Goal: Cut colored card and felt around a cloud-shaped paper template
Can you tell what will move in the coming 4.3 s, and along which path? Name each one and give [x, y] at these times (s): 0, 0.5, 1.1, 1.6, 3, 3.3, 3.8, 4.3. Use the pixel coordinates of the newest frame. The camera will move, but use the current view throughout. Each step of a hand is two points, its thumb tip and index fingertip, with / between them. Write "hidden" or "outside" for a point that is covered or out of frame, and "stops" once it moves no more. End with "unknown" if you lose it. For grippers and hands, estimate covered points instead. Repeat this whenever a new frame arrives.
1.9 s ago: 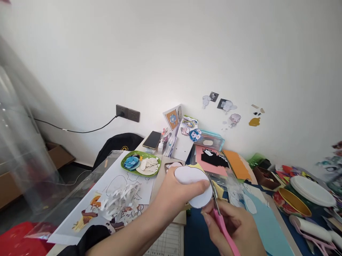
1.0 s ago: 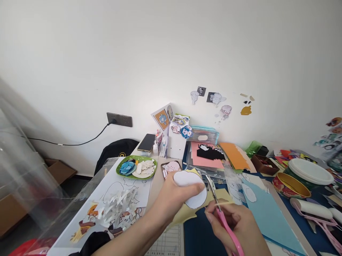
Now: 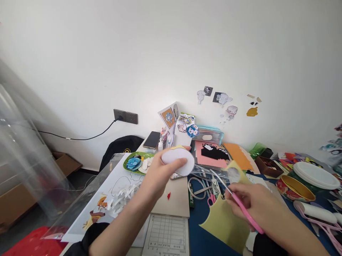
pink-handled scissors: [236, 198] [194, 202] [213, 181] [218, 182] [190, 168] [200, 171] [235, 214] [254, 216]
white oval template with yellow cutout: [179, 161] [175, 157] [191, 168] [199, 174] [178, 164] stops
pale yellow sheet with scalloped edge: [227, 212] [202, 221] [201, 218] [201, 218] [201, 218] [201, 218] [201, 218] [213, 223]
left hand: [189, 157]/[190, 149] [181, 153]/[179, 145] [193, 164]/[194, 158] [199, 165]/[200, 169] [171, 144]/[171, 146] [171, 145]/[173, 149] [194, 187]/[193, 181] [202, 189]/[200, 188]
right hand: [226, 205]/[231, 210] [188, 206]/[190, 208] [201, 180]/[200, 179] [205, 177]/[208, 181] [183, 163]/[184, 163] [192, 167]/[193, 167] [231, 213]/[229, 204] [252, 219]/[250, 209]

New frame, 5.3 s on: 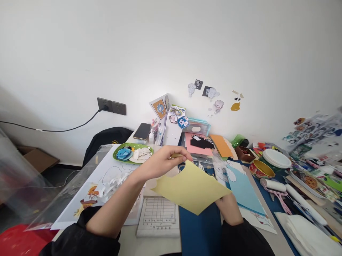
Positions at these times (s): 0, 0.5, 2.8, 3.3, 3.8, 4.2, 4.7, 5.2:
pink-handled scissors: [213, 189] [204, 188] stops
pale yellow sheet with scalloped edge: [191, 188] [187, 182] [224, 144] stops
light blue sheet with white cloud template: [244, 189] [244, 189] [244, 189] [244, 189] [244, 189] [241, 182] [245, 179] [277, 166]
left hand: [188, 157]/[193, 163] [189, 152]/[194, 157] [179, 149]/[178, 146] unknown

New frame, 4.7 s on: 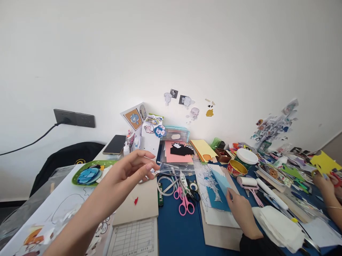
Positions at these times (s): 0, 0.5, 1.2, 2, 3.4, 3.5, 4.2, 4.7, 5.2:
pink-handled scissors: [185, 200] [185, 200] [185, 200] [185, 200] [181, 178] [182, 179] [175, 181] [170, 186] [168, 187]
light blue sheet with white cloud template: [223, 182] [243, 168] [155, 175] [156, 141] [151, 178] [154, 179] [148, 171] [149, 172] [146, 175]
left hand: [152, 161]/[153, 159] [147, 158]/[149, 152] [135, 146]/[150, 145] [138, 153]/[142, 148] [144, 191]/[145, 180] [144, 191]/[147, 180] [146, 192]/[148, 182] stops
right hand: [223, 195]/[224, 193] [262, 179]/[262, 175] [202, 190]/[190, 186] [192, 200]/[191, 198] [177, 171]/[176, 168] [178, 171]/[178, 169] [168, 176]/[167, 176] [164, 179]/[162, 179] [161, 182]/[159, 183]

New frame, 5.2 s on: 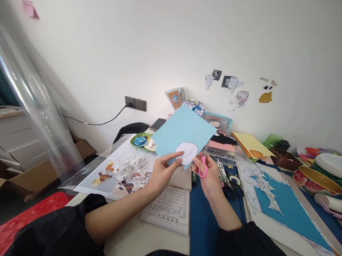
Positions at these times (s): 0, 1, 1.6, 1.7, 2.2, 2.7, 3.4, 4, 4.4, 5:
pink-handled scissors: [204, 163] [208, 168] [207, 168] [210, 168] [209, 170] [207, 179] [203, 176] [198, 178] stops
light blue sheet with white cloud template: [184, 134] [199, 136] [197, 135] [205, 135] [202, 132] [196, 139] [184, 156] [172, 153] stops
left hand: [184, 159]/[185, 153] [194, 170]/[196, 164] [183, 159]/[180, 147] [182, 162]/[174, 146] [184, 156]/[166, 131] [190, 172]/[169, 127] [192, 172]/[192, 157] [181, 156]/[178, 152] stops
right hand: [196, 156]/[195, 156] [199, 155]/[199, 161] [199, 156]/[200, 162] [203, 155]/[204, 160] [199, 158]/[203, 159] [193, 169]/[196, 168] [189, 169]/[191, 170] [185, 178]/[184, 179] [183, 184]/[183, 183] [181, 189]/[180, 179]

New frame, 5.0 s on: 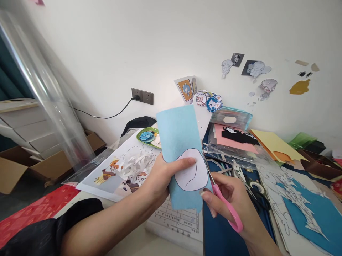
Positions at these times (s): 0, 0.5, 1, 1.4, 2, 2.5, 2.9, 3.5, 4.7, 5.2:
pink-handled scissors: [217, 191] [218, 193] [219, 193] [220, 193] [227, 199] [226, 199] [227, 198] [226, 198] [227, 200] [230, 202]
light blue sheet with white cloud template: [182, 153] [182, 155] [182, 156] [183, 157] [189, 162] [190, 164] [190, 165] [190, 169] [190, 171] [193, 172]
left hand: [196, 158]/[191, 153] [197, 158]/[191, 154] [197, 160]/[191, 154] [198, 160]/[192, 154] [204, 167]/[198, 159] [205, 169]/[200, 162] [206, 170]/[200, 161] [206, 171]/[198, 162] [205, 174]/[201, 172] [208, 177]/[198, 159]
right hand: [196, 201]/[195, 187] [197, 206]/[196, 190] [199, 211]/[194, 189] [201, 214]/[199, 197] [214, 221]/[213, 209] [212, 223]/[204, 202] [211, 220]/[214, 212] [212, 218]/[204, 199] [206, 216]/[205, 206] [212, 228]/[217, 217]

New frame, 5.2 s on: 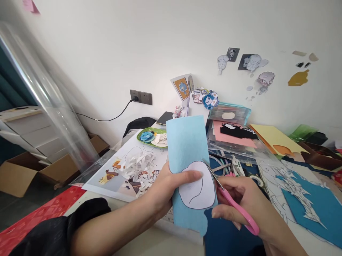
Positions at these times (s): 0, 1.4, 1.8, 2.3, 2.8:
pink-handled scissors: [226, 196] hidden [294, 103] hidden hidden
light blue sheet with white cloud template: [190, 169] hidden outside outside hidden
left hand: [204, 173]/[195, 156] [248, 96]/[232, 71] [202, 67]/[187, 55] [167, 54]/[167, 38] [184, 54]/[177, 55]

